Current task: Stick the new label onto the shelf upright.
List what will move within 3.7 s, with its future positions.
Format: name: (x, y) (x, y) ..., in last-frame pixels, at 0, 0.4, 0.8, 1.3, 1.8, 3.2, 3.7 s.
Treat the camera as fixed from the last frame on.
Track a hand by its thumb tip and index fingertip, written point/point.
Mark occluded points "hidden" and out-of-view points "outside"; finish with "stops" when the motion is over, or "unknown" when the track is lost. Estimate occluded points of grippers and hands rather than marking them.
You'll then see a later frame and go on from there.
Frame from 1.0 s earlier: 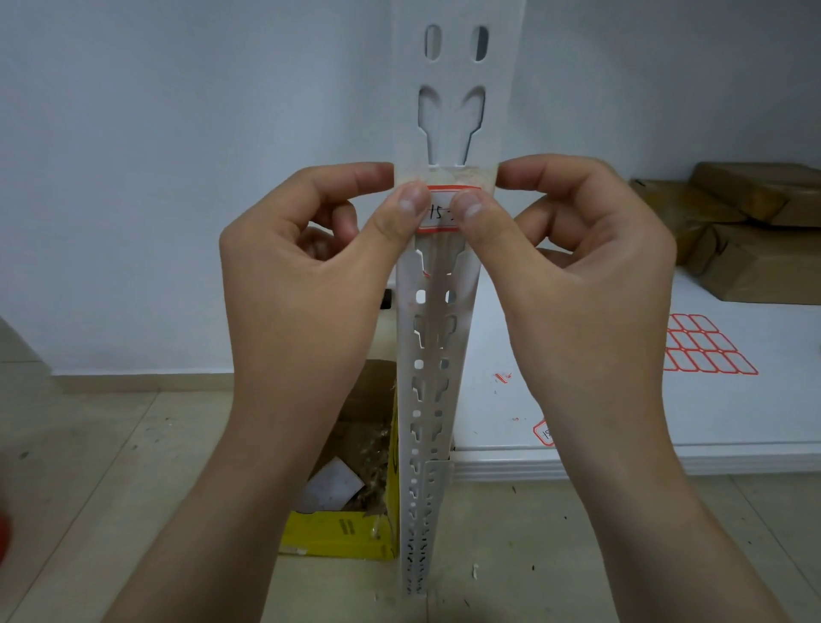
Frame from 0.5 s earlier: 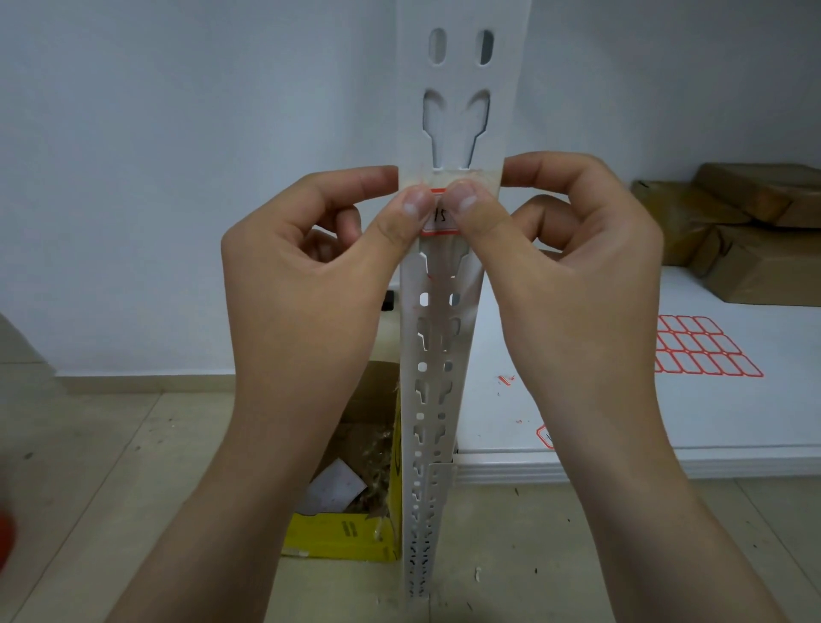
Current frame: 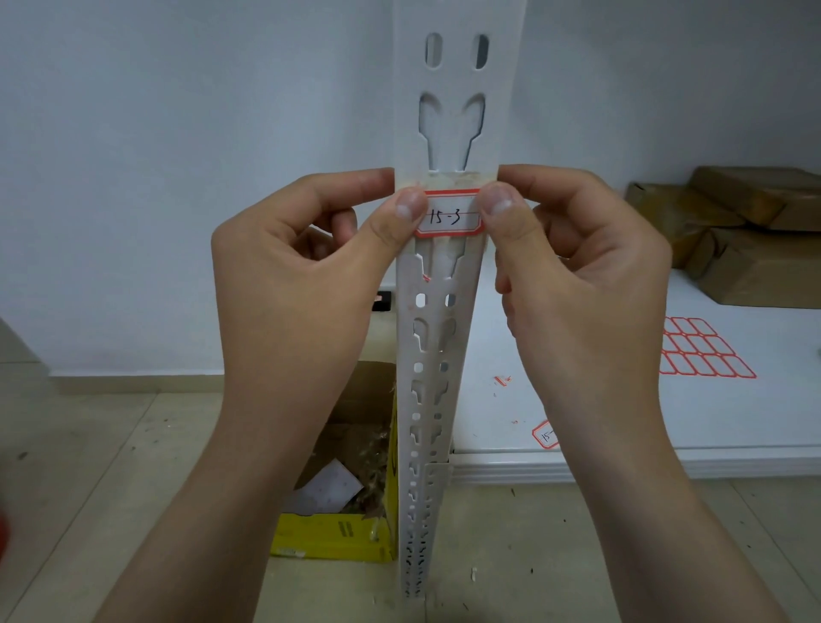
right hand: (491, 184)/(491, 177) (469, 186)/(487, 183) (479, 203)/(484, 209) (453, 211)/(484, 208) (433, 200)/(481, 206) (470, 213)/(481, 223) (472, 185)/(486, 224)

